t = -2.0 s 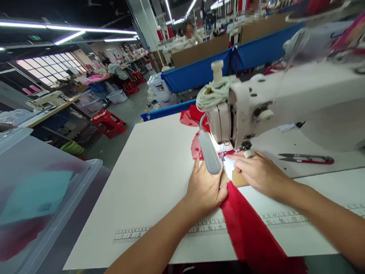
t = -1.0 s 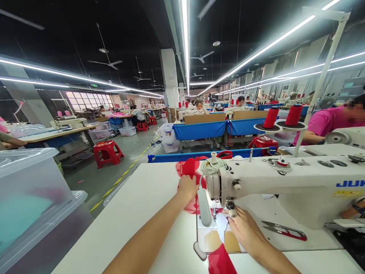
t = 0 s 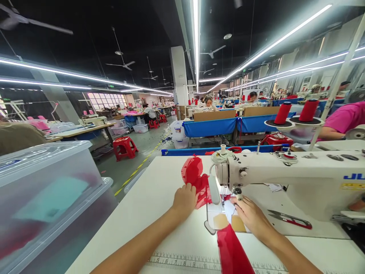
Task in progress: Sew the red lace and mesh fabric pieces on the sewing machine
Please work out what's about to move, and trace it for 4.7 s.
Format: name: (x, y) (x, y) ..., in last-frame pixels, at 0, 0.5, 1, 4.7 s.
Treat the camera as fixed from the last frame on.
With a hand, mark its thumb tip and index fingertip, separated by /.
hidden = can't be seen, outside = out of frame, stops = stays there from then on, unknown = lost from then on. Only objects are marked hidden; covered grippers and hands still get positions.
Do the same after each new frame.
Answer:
red lace fabric piece: (233, 252) (233, 252) (233, 252) outside
small red mesh piece: (192, 169) (188, 169) (174, 166) (186, 162)
left hand: (195, 195)/(194, 197) (195, 195)/(196, 180) (177, 165)/(175, 164) outside
right hand: (237, 204)/(231, 206) (238, 205)/(232, 207) (238, 204)/(232, 206) outside/(231, 272)

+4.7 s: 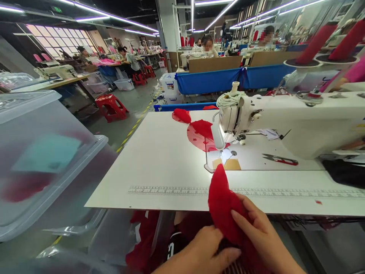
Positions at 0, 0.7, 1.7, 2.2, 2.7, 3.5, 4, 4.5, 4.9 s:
red lace fabric piece: (227, 207) (233, 205) (229, 192) (226, 195) (226, 196) (224, 198) (227, 198) stops
red and black thread snips: (281, 160) (281, 160) (281, 160) (281, 160) (281, 160) (281, 160) (281, 160) (276, 158) (237, 164)
left hand: (241, 250)/(243, 244) (214, 192)/(204, 212) (204, 180)/(207, 189) (203, 177)/(215, 178) (206, 196)/(205, 193) (219, 179)/(215, 183) (216, 187)/(213, 188) (217, 183)/(223, 176) (218, 182)/(226, 175)
right hand: (234, 209)/(226, 194) (245, 191)/(239, 188) (244, 186)/(246, 178) unknown

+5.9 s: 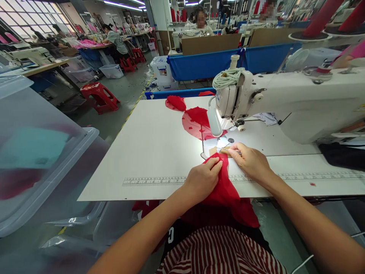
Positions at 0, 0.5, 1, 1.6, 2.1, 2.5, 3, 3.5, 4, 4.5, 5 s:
red lace fabric piece: (225, 187) (224, 186) (223, 185) (223, 185) (223, 186) (223, 186) (223, 186) (222, 184) (229, 178) (233, 176) (236, 174)
red and black thread snips: (229, 151) (226, 151) (233, 146) (227, 153) (233, 135) (237, 136) (255, 137) (262, 140) stops
left hand: (214, 172)/(221, 164) (215, 172)/(222, 163) (214, 172)/(221, 164) (214, 171)/(222, 164) (214, 171)/(222, 164) (214, 171)/(221, 164) (215, 171)/(222, 161) (212, 167)/(212, 164) (214, 153)/(220, 147) (213, 152)/(219, 154) (213, 141)/(214, 146)
right hand: (229, 150)/(230, 153) (231, 152)/(225, 150) (240, 146)/(236, 148) (230, 153)/(222, 148) (233, 137)/(231, 140) (241, 136)/(240, 140) (257, 139)/(258, 138) (223, 165)/(222, 162) (237, 149)/(229, 149) (228, 151)/(221, 155) (232, 151)/(222, 152)

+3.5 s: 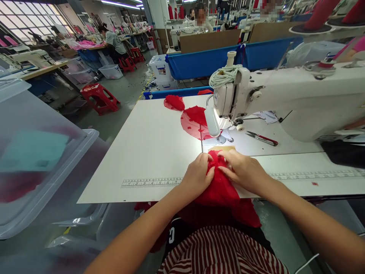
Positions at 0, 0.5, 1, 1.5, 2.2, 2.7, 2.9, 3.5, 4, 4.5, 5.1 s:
red lace fabric piece: (221, 185) (228, 179) (233, 177) (235, 175) (239, 173) stops
left hand: (211, 167)/(212, 164) (213, 153)/(219, 147) (212, 153)/(218, 155) (212, 141)/(213, 146) (225, 161)/(220, 145) (223, 152)/(220, 150) (221, 155)/(220, 143) (218, 154)/(221, 143) (218, 153)/(220, 143) (217, 152)/(219, 141) (220, 150)/(218, 145)
right hand: (222, 166)/(222, 162) (237, 149)/(228, 149) (228, 151)/(221, 155) (231, 151)/(222, 152) (229, 151)/(220, 145) (230, 151)/(219, 147) (230, 150)/(220, 147) (233, 147)/(222, 141) (232, 147)/(223, 142) (232, 145)/(222, 139) (232, 145)/(221, 138)

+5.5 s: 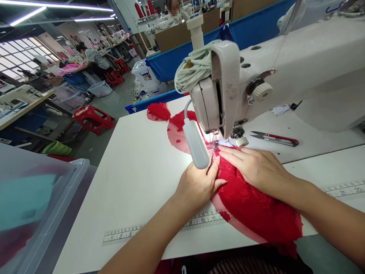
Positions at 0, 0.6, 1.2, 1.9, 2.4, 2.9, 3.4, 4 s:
left hand: (226, 181)/(217, 158) (222, 179)/(217, 158) (222, 178)/(218, 158) (219, 176)/(218, 159) (218, 174)/(218, 159) (220, 175)/(215, 159) (215, 172)/(214, 159) (216, 173)/(216, 157)

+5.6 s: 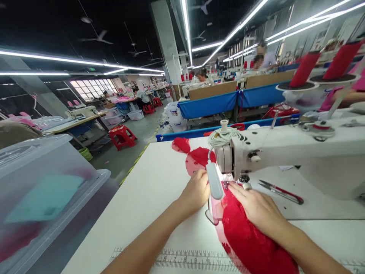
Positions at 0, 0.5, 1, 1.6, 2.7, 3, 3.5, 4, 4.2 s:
red lace fabric piece: (248, 236) (247, 228) (250, 236) (249, 235) (249, 234) (250, 236) (253, 245) (258, 236) (256, 239)
large red dotted mesh piece: (197, 161) (203, 155) (200, 160) stops
left hand: (209, 180)/(212, 182) (202, 165)/(202, 155) (187, 187)/(193, 181) (184, 185)/(190, 184) (181, 184)/(189, 185) (180, 185)/(188, 184) (181, 187)/(190, 185) outside outside
right hand: (247, 196)/(229, 185) (248, 197)/(227, 186) (250, 194)/(235, 191) (251, 193)/(236, 192) (251, 194)/(237, 193) (251, 195)/(238, 195) (254, 197)/(240, 196) (254, 196)/(242, 194) (256, 207)/(242, 206)

